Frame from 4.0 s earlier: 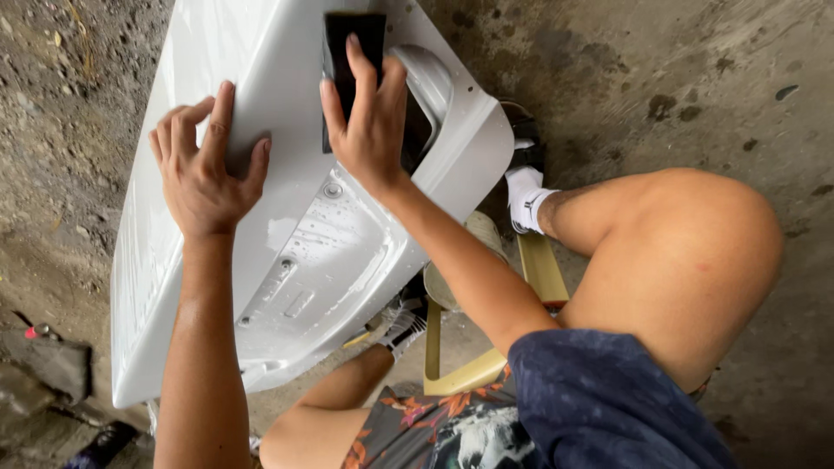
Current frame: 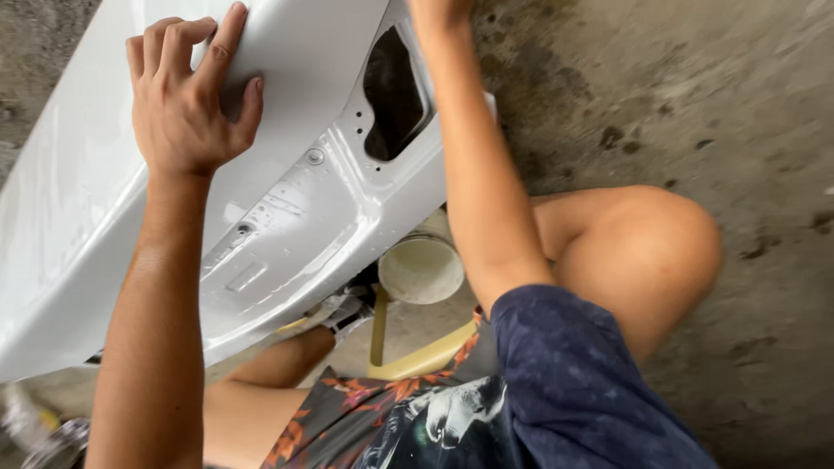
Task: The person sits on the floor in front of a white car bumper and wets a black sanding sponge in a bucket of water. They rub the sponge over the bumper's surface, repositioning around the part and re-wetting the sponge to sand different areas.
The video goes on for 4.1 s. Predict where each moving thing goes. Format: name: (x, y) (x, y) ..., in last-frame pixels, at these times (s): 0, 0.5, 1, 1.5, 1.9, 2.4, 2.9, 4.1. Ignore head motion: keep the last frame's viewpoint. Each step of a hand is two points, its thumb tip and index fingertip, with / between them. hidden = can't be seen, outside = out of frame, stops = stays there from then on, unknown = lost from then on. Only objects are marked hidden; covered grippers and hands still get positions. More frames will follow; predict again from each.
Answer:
black sanding sponge: hidden (332, 51) (349, 10) outside (387, 19) (331, 106) outside (336, 37)
left hand: (241, 89)/(232, 26) (260, 64)/(241, 6) (264, 49)/outside (260, 43)/outside (261, 54)/outside (272, 59)/outside (263, 61)/(239, 3) (259, 31)/outside

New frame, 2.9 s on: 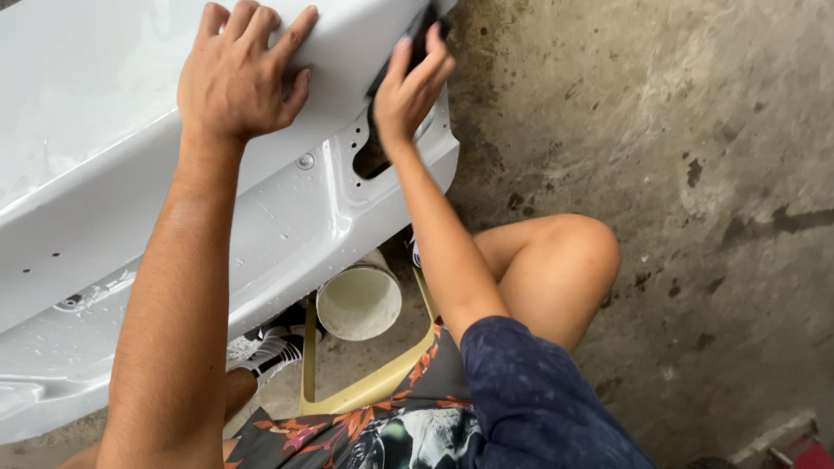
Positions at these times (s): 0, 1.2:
black sanding sponge: (407, 55) (355, 71)
left hand: (295, 70)/(298, 19) (300, 46)/outside
right hand: (397, 49)/(431, 27) (330, 72)/(361, 32)

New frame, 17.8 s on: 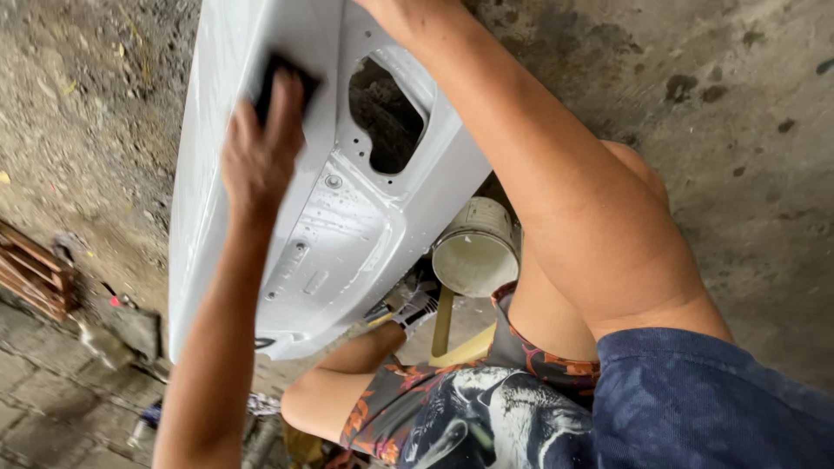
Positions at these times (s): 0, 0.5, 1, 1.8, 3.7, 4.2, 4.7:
black sanding sponge: (283, 91) (249, 97) (288, 202) (348, 294) hidden (679, 50) (299, 121)
left hand: (290, 119)/(292, 85) (281, 152)/(270, 119) (291, 200)/(271, 181) (340, 317)/(331, 290) unknown

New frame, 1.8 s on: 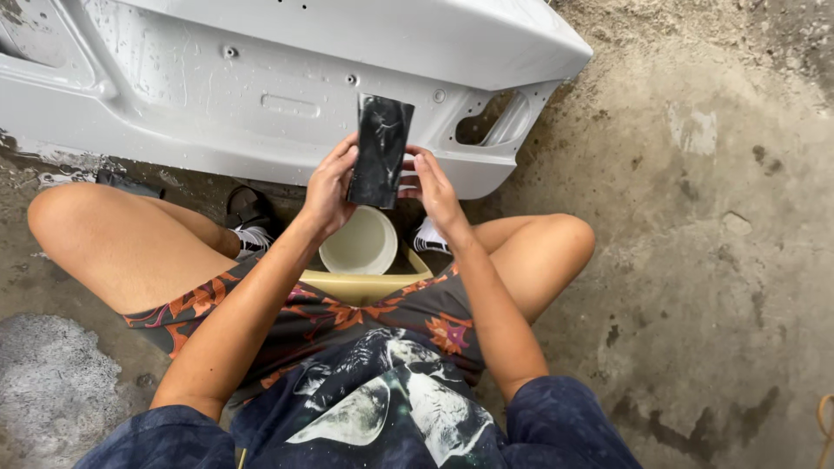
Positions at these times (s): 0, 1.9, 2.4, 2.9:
black sanding sponge: (379, 151) hidden (581, 247) (539, 85)

